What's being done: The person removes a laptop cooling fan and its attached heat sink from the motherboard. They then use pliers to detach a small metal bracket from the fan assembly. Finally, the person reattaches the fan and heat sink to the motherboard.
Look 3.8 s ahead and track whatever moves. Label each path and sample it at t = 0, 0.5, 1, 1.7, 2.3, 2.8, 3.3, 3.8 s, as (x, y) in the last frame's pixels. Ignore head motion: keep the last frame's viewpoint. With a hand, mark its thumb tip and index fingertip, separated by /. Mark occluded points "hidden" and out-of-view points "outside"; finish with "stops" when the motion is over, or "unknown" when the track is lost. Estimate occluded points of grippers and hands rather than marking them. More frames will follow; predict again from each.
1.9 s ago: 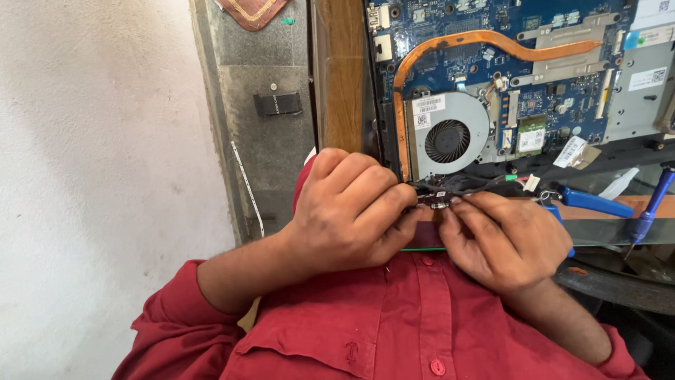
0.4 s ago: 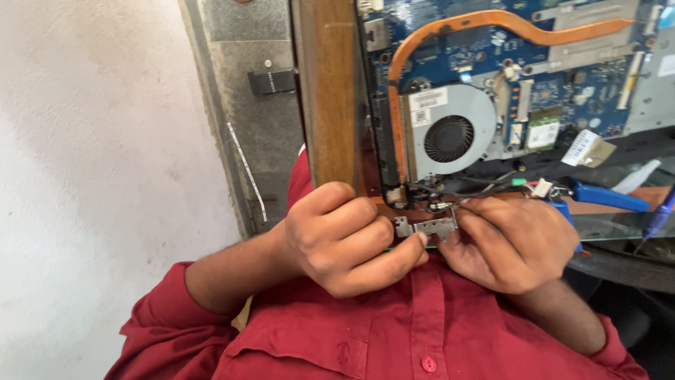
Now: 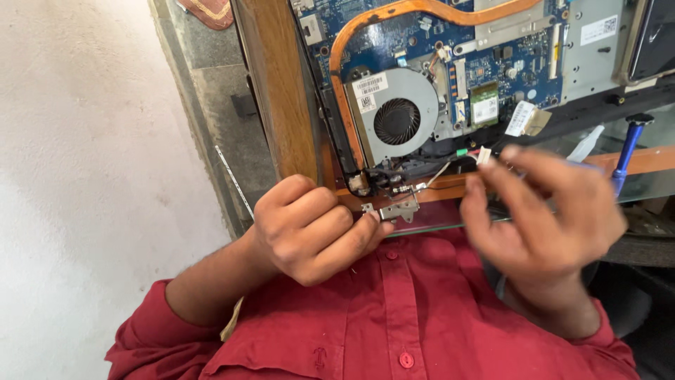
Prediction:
metal hinge bracket: (394, 210) (396, 224) stops
black display cable with flat connector: hidden (518, 193) (368, 267) (362, 276) (375, 272) (382, 263) (444, 265) (452, 277)
thin antenna wire with white tag: hidden hidden (414, 242) (412, 249) (410, 256) (379, 316) (485, 303) (434, 311)
left hand: (382, 215)/(363, 215) (376, 226)/(370, 206) (352, 223)/(360, 216) (354, 232)/(344, 237) (384, 240)/(384, 235) (351, 229)/(338, 229) (389, 266)/(387, 255) (381, 257)/(365, 267)
right hand: (481, 174)/(489, 161) (473, 225)/(478, 211) (393, 283)/(384, 276) (381, 297)/(381, 289) (408, 293)/(392, 279) (420, 284)/(402, 271) (433, 283)/(445, 283) (422, 207)/(416, 199)

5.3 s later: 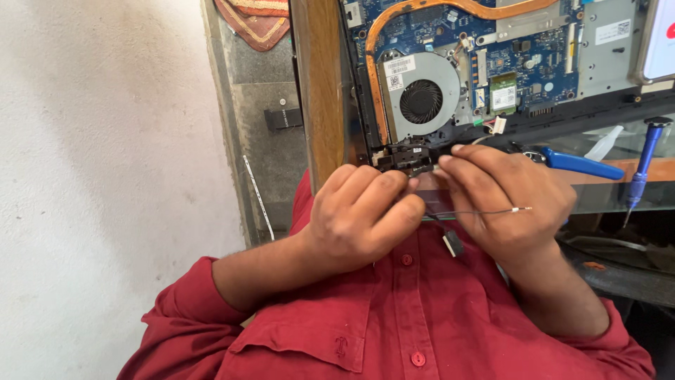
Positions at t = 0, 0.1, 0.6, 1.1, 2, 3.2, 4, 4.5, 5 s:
black display cable with flat connector: (452, 243) (465, 242) (470, 241) (466, 239) (476, 235) (448, 261) (479, 245) (464, 272) (315, 238)
thin antenna wire with white tag: (515, 210) (516, 203) (521, 198) (512, 212) (521, 212) hidden hidden (507, 237) (489, 241)
smartphone: (659, 37) (659, 37) (659, 37) (659, 37) (659, 37) outside hidden hidden hidden
left hand: (414, 189)/(409, 199) (414, 186)/(409, 197) (413, 178)/(406, 193) (410, 177)/(408, 171) (411, 176)/(403, 175) (400, 182)/(394, 179) (420, 199)/(416, 205) (414, 207)/(410, 209) (386, 165)/(377, 160)
right hand: (445, 166)/(445, 156) (439, 154)/(449, 149) (459, 162)/(451, 145) (455, 161)/(458, 153) (477, 170)/(470, 157) (647, 68)/outside (471, 186)/(497, 160) (491, 118)/(517, 101) (493, 125)/(519, 115)

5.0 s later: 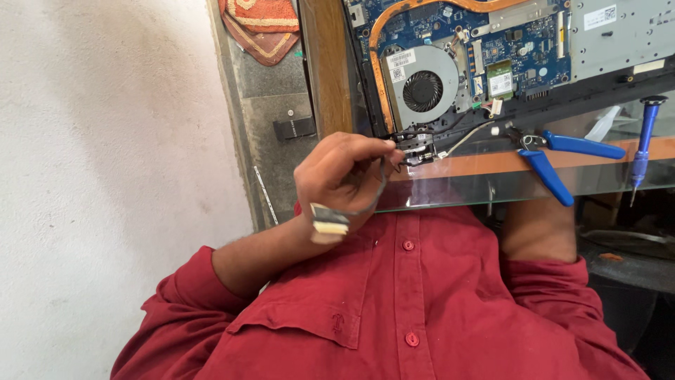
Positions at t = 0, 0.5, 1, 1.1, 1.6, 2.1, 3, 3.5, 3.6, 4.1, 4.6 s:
black display cable with flat connector: (329, 223) (309, 202) (384, 290) (388, 291) (309, 237) (307, 220) (328, 249) (337, 253) (342, 253) (347, 248) (341, 238)
thin antenna wire with white tag: (497, 217) (481, 221) (465, 226) (459, 213) (408, 259) (487, 232) (466, 249) (469, 283) (464, 287) (443, 276) (459, 286)
left hand: (394, 152)/(385, 145) (408, 173)/(391, 158) (411, 196)/(419, 190) (406, 205)/(414, 193) (388, 159)/(387, 156) (406, 159)/(401, 144) (402, 192)/(377, 206) (402, 191)/(394, 201) (403, 186)/(395, 202) (409, 185)/(394, 183) (400, 173)/(391, 169)
right hand: (498, 121)/(523, 110) (493, 121)/(521, 116) (505, 277)/(507, 247) (473, 243)/(498, 205) (423, 224)/(439, 206) (405, 204)/(422, 193) (452, 176)/(467, 197) (425, 223)/(433, 218) (427, 231)/(437, 224) (425, 235)/(431, 224) (435, 230)/(432, 235)

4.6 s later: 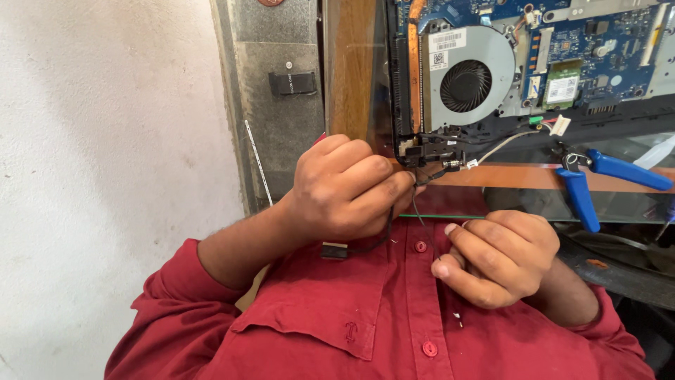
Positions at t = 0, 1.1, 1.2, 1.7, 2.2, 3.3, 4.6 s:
metal hinge bracket: (443, 159) (443, 159) (443, 159) (443, 159) (443, 159) (425, 170) (422, 174)
black display cable with flat connector: (334, 250) hidden hidden (427, 172) (358, 267) (334, 189) (332, 138)
thin antenna wire with white tag: (457, 316) (470, 284) (472, 282) (491, 283) (453, 258) (451, 225) (444, 213)
left hand: (410, 183)/(401, 179) (416, 172)/(418, 166) (422, 168)/(418, 167) (421, 181)/(433, 171) (415, 190)/(411, 195) (406, 168)/(413, 156) (401, 164)/(408, 159)
right hand: (437, 247)/(436, 258) (436, 239)/(450, 232) (433, 241)/(450, 232) (453, 230)/(469, 226) (459, 181)/(465, 163) (440, 188)/(434, 174) (429, 174)/(438, 176)

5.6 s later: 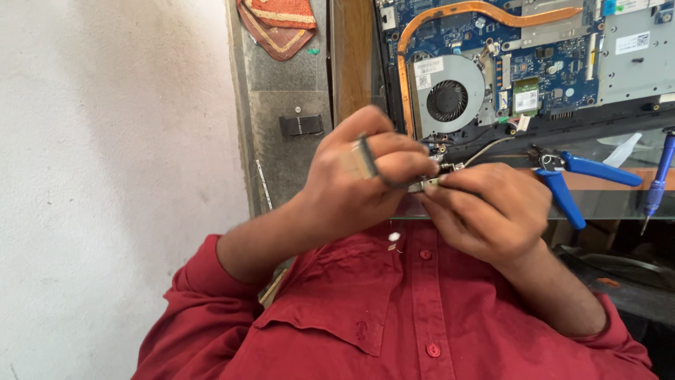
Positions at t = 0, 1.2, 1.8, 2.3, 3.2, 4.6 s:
metal hinge bracket: (427, 184) (443, 185) (442, 179) (442, 180) stops
black display cable with flat connector: (363, 158) (439, 108) (414, 208) (416, 253) hidden hidden
thin antenna wire with white tag: (393, 237) (541, 189) (457, 246) (488, 235) (507, 224) (523, 204)
power cable with white plug: (522, 123) (522, 123) (522, 123) (522, 123) (522, 123) (529, 110)
left hand: (424, 166)/(428, 164) (427, 181)/(439, 149) (424, 162)/(440, 154) (451, 174)/(464, 165) (435, 169)/(432, 170) (421, 169)/(426, 161)
right hand: (429, 190)/(440, 191) (470, 167)/(468, 160) (460, 161)/(465, 149) (459, 162)/(469, 150) (459, 174)/(456, 149) (482, 165)/(478, 153)

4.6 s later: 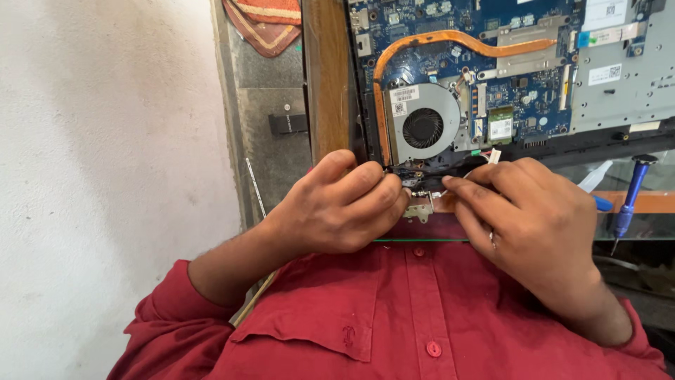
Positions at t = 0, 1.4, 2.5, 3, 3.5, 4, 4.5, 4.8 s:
metal hinge bracket: (420, 211) (416, 207) (417, 191) (415, 190) (409, 189) (410, 187) (410, 189) (421, 187)
thin antenna wire with white tag: (491, 236) (499, 223) (487, 227) hidden hidden hidden hidden hidden
power cable with white plug: (494, 157) (497, 156) (495, 148) (497, 149) (497, 148) (496, 140) (497, 151) (498, 149)
left hand: (394, 199)/(399, 193) (410, 214)/(385, 186) (394, 198)/(390, 169) (404, 201)/(394, 172) (405, 203)/(394, 173) (402, 192)/(391, 168) (397, 200)/(386, 171) (405, 200)/(397, 178)
right hand: (454, 195)/(450, 184) (463, 197)/(453, 179) (442, 191)/(440, 174) (436, 187)/(443, 172) (427, 185)/(437, 173) (426, 184)/(437, 169) (427, 180)/(435, 170) (430, 188)/(441, 172)

